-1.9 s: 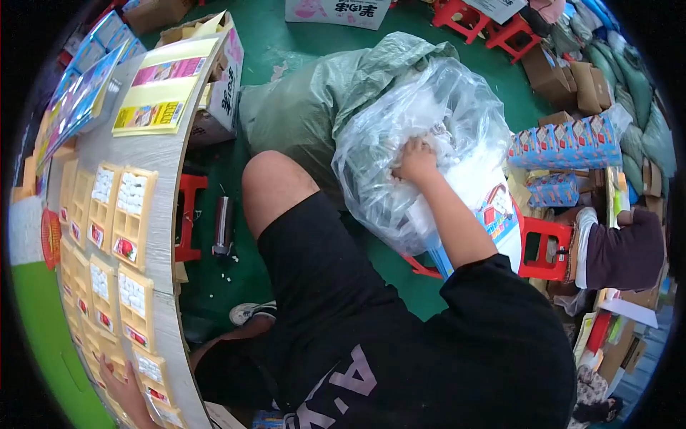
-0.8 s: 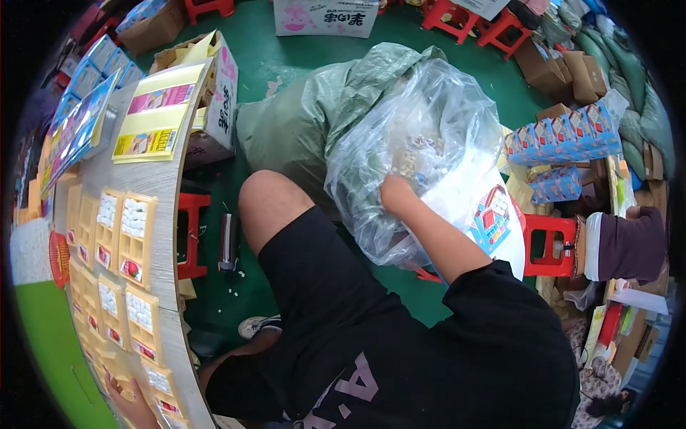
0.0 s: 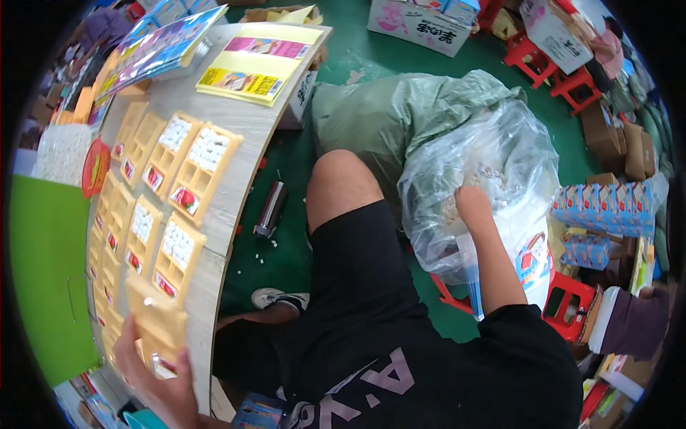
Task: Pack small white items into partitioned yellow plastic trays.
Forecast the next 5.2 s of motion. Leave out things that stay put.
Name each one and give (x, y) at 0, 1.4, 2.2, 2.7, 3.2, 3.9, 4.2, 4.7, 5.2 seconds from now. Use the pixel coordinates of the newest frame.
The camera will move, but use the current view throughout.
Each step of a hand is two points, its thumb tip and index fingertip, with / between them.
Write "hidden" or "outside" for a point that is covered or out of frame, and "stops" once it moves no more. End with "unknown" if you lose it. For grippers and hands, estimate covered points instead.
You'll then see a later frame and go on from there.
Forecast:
yellow partitioned tray with strawberry packet: (158, 327) (444, 207) (460, 196) (459, 200) (455, 202) (452, 200) (456, 205) (455, 204) (458, 199)
handful of white marshmallows: hidden (496, 189) (476, 190) (472, 200) (467, 200) (463, 199) (467, 200) (466, 203) (468, 196)
left hand: (169, 352)/(127, 318) (441, 228)/(449, 191) (459, 213)/(461, 180) (458, 216)/(461, 184) (456, 219)/(458, 191) (451, 217)/(454, 190) (455, 223)/(458, 193) (455, 220)/(460, 190) (456, 216)/(461, 186)
right hand: (459, 194)/(460, 198) (498, 171)/(494, 173) (486, 176)/(480, 180) (491, 181)/(477, 185) (495, 178)/(481, 180) (494, 177)/(481, 181) (494, 180)/(484, 182) (491, 182)/(484, 183) (487, 193)/(485, 185)

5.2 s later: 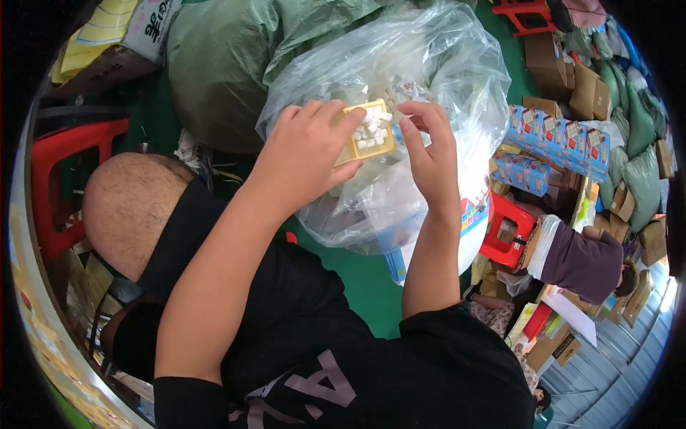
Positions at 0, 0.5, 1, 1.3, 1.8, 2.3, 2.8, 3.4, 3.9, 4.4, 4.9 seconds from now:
yellow partitioned tray with strawberry packet: (355, 133) (356, 137) (352, 137) (350, 139) (347, 142) (350, 143) (349, 143) (329, 157) (326, 156) (305, 166) (283, 184)
handful of white marshmallows: (372, 128) (373, 131) (372, 133) (370, 134) (366, 137) (370, 139) (365, 140) (346, 153) (347, 148) (330, 155) (314, 161)
left hand: (353, 159)/(359, 114) (351, 166)/(357, 118) (348, 167)/(360, 122) (349, 168)/(356, 118) (348, 170)/(361, 123) (351, 172)/(350, 125) (349, 171)/(351, 119) (328, 184)/(342, 125) (318, 184)/(333, 124) (306, 189)/(303, 114) (252, 166)/(276, 157)
right hand: (404, 122)/(400, 108) (399, 134)/(397, 121) (401, 154)/(396, 142) (389, 142)/(389, 129) (377, 140)/(380, 127) (386, 133)/(388, 119) (383, 134)/(383, 123) (356, 140)/(367, 133) (366, 127)/(356, 117) (344, 128)/(332, 110) (334, 129)/(319, 104)

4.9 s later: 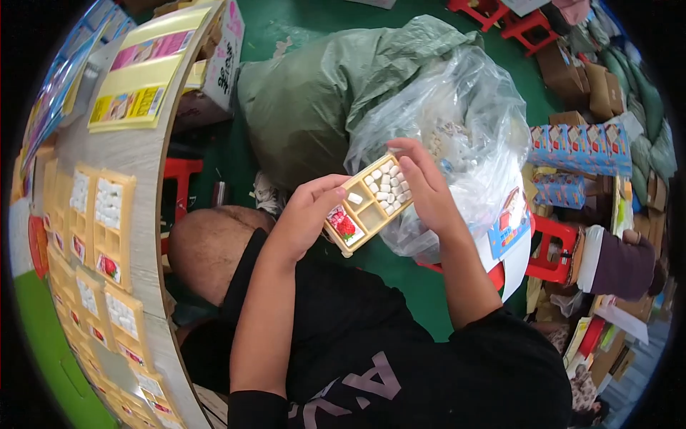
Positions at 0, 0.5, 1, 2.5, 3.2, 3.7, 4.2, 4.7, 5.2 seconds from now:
yellow partitioned tray with strawberry packet: (367, 204) (356, 218) (366, 217) (364, 210) (357, 223) (354, 220) (365, 218) (352, 226) (349, 227)
handful of white marshmallows: (388, 186) (367, 187) hidden (363, 186) (352, 192) (347, 186) (367, 196) (352, 205) (350, 207)
left hand: (344, 189)/(358, 185) (339, 197)/(354, 188) (349, 203)/(365, 191) (346, 207)/(353, 197) (346, 201)/(350, 209) (341, 199)/(345, 202) (354, 195)/(362, 197) (341, 204)/(349, 199) (337, 202)/(346, 199)
right hand: (400, 162)/(387, 145) (347, 213)/(349, 202) (363, 214)/(367, 207) (374, 196)/(382, 192) (361, 204)/(363, 196) (354, 196)/(352, 190) (387, 174)/(386, 157) (351, 200)/(352, 175) (348, 199)/(347, 176)

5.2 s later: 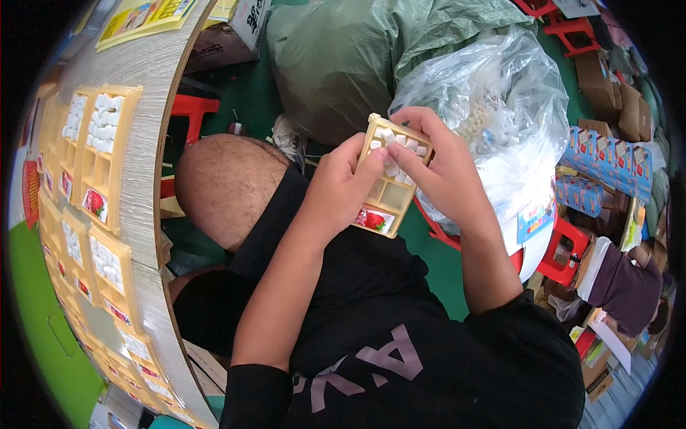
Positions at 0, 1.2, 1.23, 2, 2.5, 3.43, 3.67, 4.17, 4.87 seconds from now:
yellow partitioned tray with strawberry packet: (389, 179) (394, 175) (395, 175) (391, 207) (213, 298) (101, 338) stops
handful of white marshmallows: (399, 156) (399, 153) (399, 153) (402, 172) (192, 253) (92, 328) stops
left hand: (382, 149)/(390, 149) (386, 141)/(388, 156) (386, 142)/(389, 156) (350, 210)/(363, 185) (279, 261)/(281, 242) (218, 295)/(204, 282) (220, 302)/(208, 287) (269, 229)/(262, 216) (278, 232)/(277, 227)
right hand: (396, 147)/(398, 122) (403, 130)/(396, 116) (403, 130)/(396, 116) (421, 142)/(404, 132) (216, 170)/(198, 151) (83, 288)/(73, 271) (79, 312)/(67, 304) (325, 167)/(306, 159) (434, 136)/(450, 105)

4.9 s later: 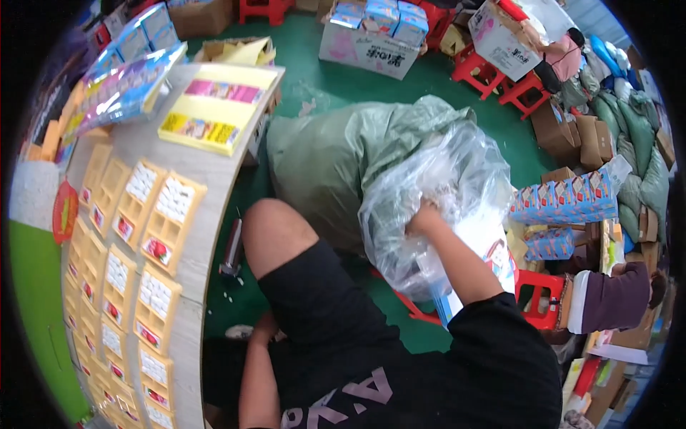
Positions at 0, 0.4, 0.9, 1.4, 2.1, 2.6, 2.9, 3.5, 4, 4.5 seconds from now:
handful of white marshmallows: hidden hidden hidden hidden hidden (145, 322) (107, 381) (119, 378) (127, 377) (126, 382)
left hand: (285, 309)/(284, 305) (288, 308)/(283, 292) (287, 299)/(284, 292) (291, 296)/(288, 290) (294, 367)/(286, 351) (252, 424)/(245, 419) (222, 416)/(211, 409) (228, 426)/(213, 411) (224, 426)/(214, 412) (160, 423)/(153, 417)
right hand: (417, 231)/(430, 203) (416, 243)/(418, 239) (417, 238)/(419, 236) (429, 219)/(431, 219) (450, 189)/(459, 185) (143, 324)/(134, 306) (95, 370)/(106, 371) (101, 364)/(110, 365) stops

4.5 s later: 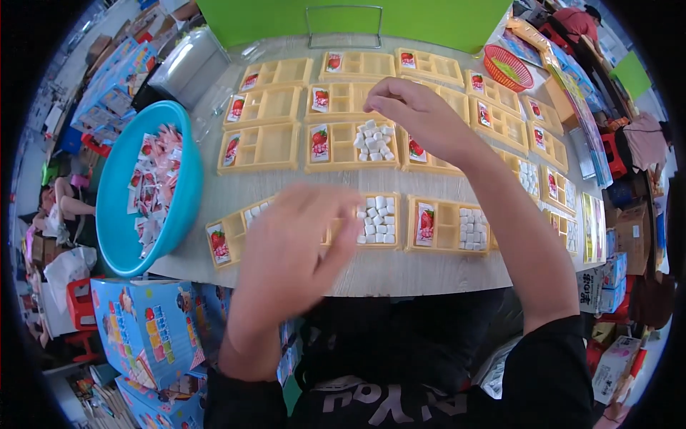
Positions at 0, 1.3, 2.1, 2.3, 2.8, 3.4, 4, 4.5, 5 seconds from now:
left hand: (357, 226)/(353, 207) (350, 162)/(354, 146) (355, 171)/(351, 154) (355, 170)/(348, 154) (352, 175)/(345, 155) (354, 172)/(357, 151) (351, 157)/(350, 146) (350, 163)/(351, 148) (348, 168)/(358, 147)
right hand: (375, 98)/(373, 108) (401, 161)/(396, 150) (391, 140)/(394, 130) (382, 158)/(382, 147) (378, 166)/(369, 155) (393, 131)/(393, 122) (387, 133)/(390, 127) (382, 136)/(383, 129) (378, 128)/(381, 124)

